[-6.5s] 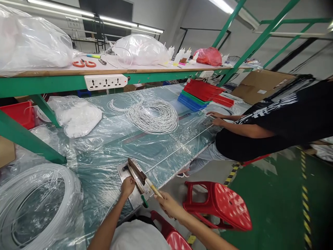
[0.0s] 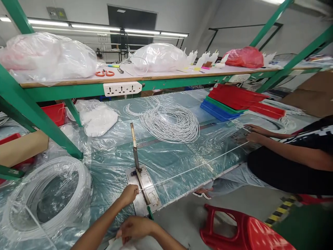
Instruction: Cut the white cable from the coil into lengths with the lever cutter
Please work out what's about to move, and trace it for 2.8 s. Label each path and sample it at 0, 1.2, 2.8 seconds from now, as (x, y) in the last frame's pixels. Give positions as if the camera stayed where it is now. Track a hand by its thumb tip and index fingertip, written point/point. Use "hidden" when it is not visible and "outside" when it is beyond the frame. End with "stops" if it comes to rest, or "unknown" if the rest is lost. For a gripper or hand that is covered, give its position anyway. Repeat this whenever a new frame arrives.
cutter lever with wooden handle: (135, 147) (135, 146) (156, 199)
white cable strand: (139, 190) (141, 186) (136, 184)
left hand: (137, 191)/(138, 196) (142, 184)/(141, 190) (139, 181)/(136, 188)
right hand: (119, 236)/(120, 245) (135, 123)/(129, 131) (160, 219)/(158, 216)

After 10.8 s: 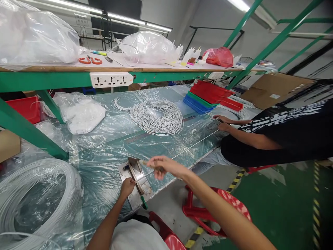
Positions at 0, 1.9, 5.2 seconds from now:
cutter lever with wooden handle: (141, 163) (125, 142) (126, 142)
white cable strand: (135, 182) (115, 195) (36, 233)
left hand: (135, 181)/(133, 185) (116, 181)/(120, 178) (19, 239)/(25, 232)
right hand: (151, 165)/(147, 165) (118, 130)/(120, 126) (74, 223)/(72, 244)

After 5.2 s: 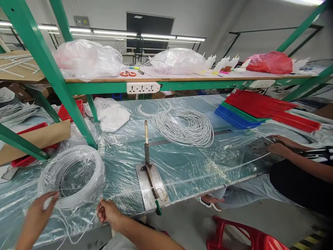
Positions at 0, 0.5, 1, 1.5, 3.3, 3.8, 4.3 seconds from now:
cutter lever with wooden handle: (147, 143) (147, 143) (147, 143) (148, 142) (166, 185) (151, 139) (149, 138)
white cable strand: (78, 190) (152, 187) (150, 183) (150, 181) (147, 179) (146, 186) (141, 169)
left hand: (72, 188)/(72, 187) (152, 188)/(153, 192) (152, 181)/(150, 184) (152, 181)/(149, 184) (153, 177)/(151, 184) (152, 179)/(152, 179) (133, 148)/(130, 148)

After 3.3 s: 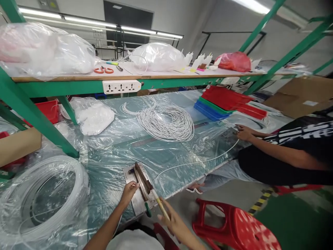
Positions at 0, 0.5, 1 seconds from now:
cutter lever with wooden handle: (153, 192) (134, 145) (131, 145)
white cable strand: (134, 185) (131, 197) (125, 181)
left hand: (139, 184)/(138, 189) (137, 189)/(139, 187) (112, 161)/(110, 160)
right hand: (159, 215)/(156, 200) (137, 128)/(131, 134) (128, 222)/(115, 195)

